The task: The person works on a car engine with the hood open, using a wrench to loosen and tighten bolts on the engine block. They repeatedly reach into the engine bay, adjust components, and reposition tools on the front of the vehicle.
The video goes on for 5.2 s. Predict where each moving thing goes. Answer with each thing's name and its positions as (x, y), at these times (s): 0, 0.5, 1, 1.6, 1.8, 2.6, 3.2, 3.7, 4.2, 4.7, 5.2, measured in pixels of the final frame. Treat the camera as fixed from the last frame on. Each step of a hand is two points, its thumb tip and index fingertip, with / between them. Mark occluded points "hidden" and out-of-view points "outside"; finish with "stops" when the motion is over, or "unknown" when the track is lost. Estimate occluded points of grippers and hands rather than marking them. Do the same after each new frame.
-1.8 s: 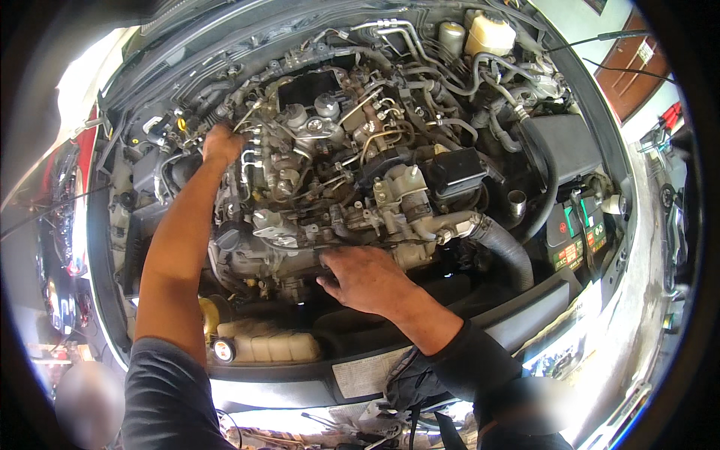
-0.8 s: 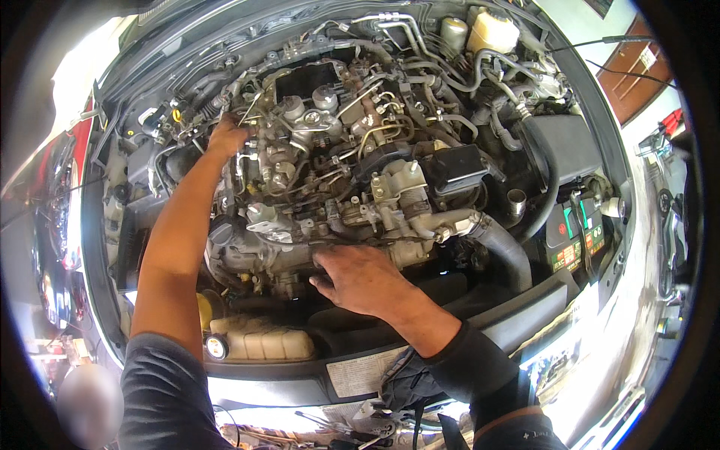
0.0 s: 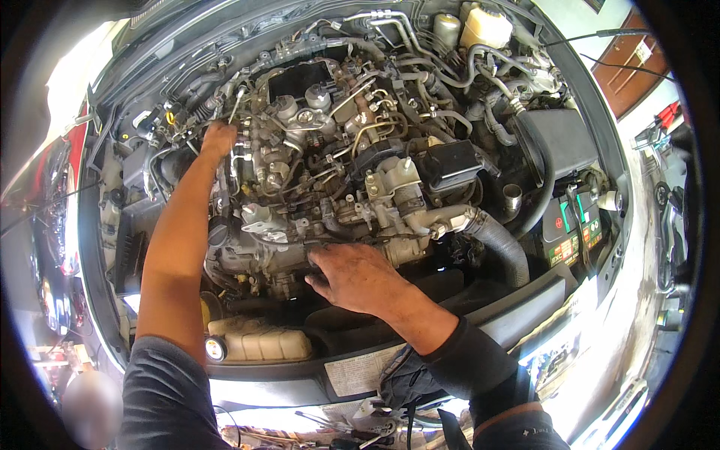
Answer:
silver open-end wrench: (235, 108) (228, 109) (228, 110) (250, 347) (296, 426) (282, 436) stops
black-handled ratchet with extension: hidden hidden hidden (368, 445) (368, 445) (370, 432) outside (367, 89) (339, 59) (338, 50) (340, 72)
left hand: (243, 126)/(234, 126) (230, 118)/(208, 120) (232, 120)/(220, 124) (239, 362)/(236, 355) (286, 435)/(287, 429) (364, 444)/(349, 432) (313, 413)/(277, 386) (277, 363)/(257, 336) (280, 371)/(258, 343) stops
right hand: (310, 281)/(320, 262) (314, 281)/(320, 263) (309, 279)/(319, 261) (310, 249)/(319, 226) (313, 227)/(319, 204) (392, 408)/(392, 389) outside (381, 106)/(363, 81) (338, 62)/(361, 60) (333, 42)/(329, 46) (331, 72)/(337, 74)

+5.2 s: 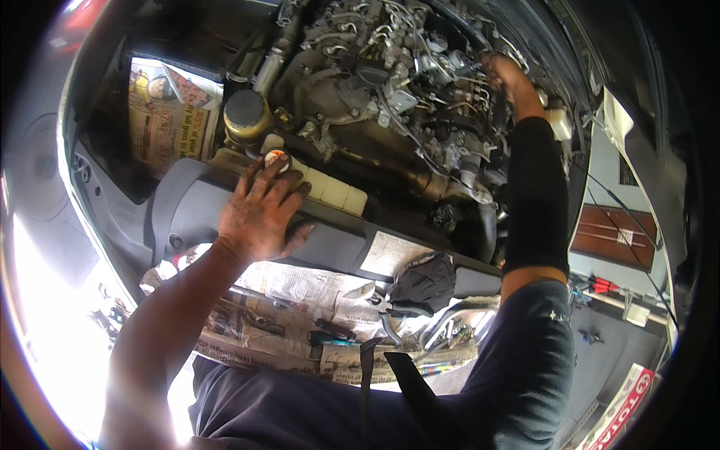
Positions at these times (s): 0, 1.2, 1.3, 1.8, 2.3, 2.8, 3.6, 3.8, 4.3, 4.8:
black-handled ratchet with extension: (491, 67) (402, 307) (393, 321) (385, 317) stops
right hand: (480, 59)/(479, 62) (405, 301)/(406, 285) (387, 326)/(395, 309) (458, 71)/(470, 74) (454, 71)/(462, 64) (450, 72)/(461, 62) (457, 67)/(464, 60) (455, 70)/(462, 62) (457, 68)/(464, 67) (460, 69)/(463, 60)

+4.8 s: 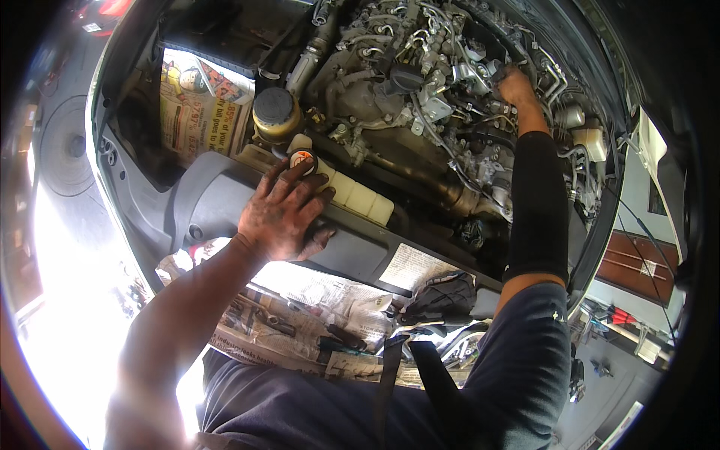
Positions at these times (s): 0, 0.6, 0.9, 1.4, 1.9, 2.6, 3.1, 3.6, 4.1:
left hand: (326, 230)/(328, 191) (325, 230)/(327, 191) (325, 230)/(326, 192) (325, 228)/(326, 192) (324, 230)/(325, 192) (323, 228)/(324, 191) (324, 209)/(324, 172) (328, 208)/(320, 175) (332, 217)/(328, 180)
right hand: (498, 80)/(501, 70) (498, 80)/(500, 71) (497, 81)/(499, 70) (493, 79)/(497, 68) (497, 81)/(498, 68) (480, 81)/(482, 88) (483, 308)/(487, 308) (390, 343)/(406, 339) (406, 330)/(432, 318)

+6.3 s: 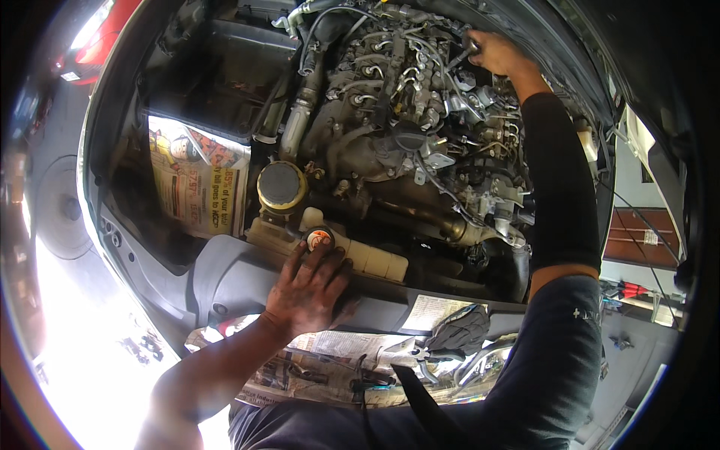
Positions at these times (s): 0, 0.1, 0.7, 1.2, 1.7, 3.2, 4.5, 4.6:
black-handled ratchet with extension: (464, 54) (464, 54) (490, 43) (392, 369) (372, 371) hidden hidden hidden
left hand: (353, 298)/(344, 268) (353, 298)/(344, 268) (351, 294)/(345, 261) (345, 284)/(339, 253) (420, 135)/(421, 116) (424, 62)/(424, 46) stops
right hand: (472, 57)/(470, 33) (464, 54)/(470, 44) (477, 42)/(495, 43) (382, 374)/(394, 361) (388, 172)/(397, 164) (378, 175)/(384, 172) stops

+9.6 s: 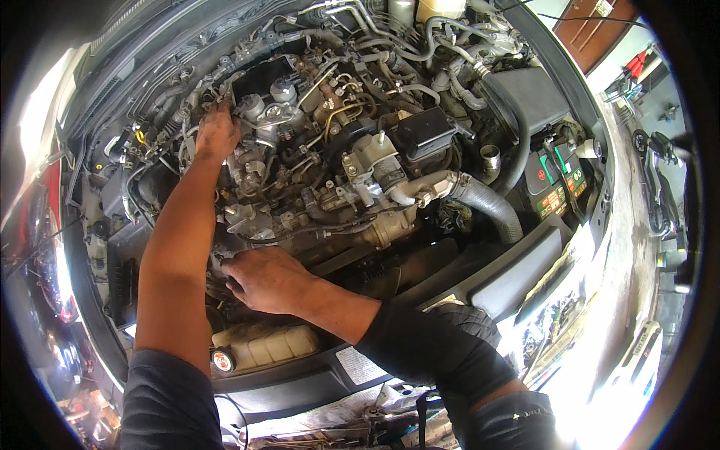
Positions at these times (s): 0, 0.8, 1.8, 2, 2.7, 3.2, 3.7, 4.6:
left hand: (234, 120)/(225, 101) (233, 121)/(223, 106) (224, 124)/(224, 113) (214, 129)/(215, 119) (549, 333)/(550, 328) (313, 100)/(287, 88) (295, 118)/(286, 99) (294, 114)/(282, 95)
right hand: (232, 286)/(238, 276) (232, 286)/(237, 276) (233, 285)/(236, 275) (231, 286)/(233, 276) (227, 281)/(217, 267) (233, 287)/(232, 277) stops

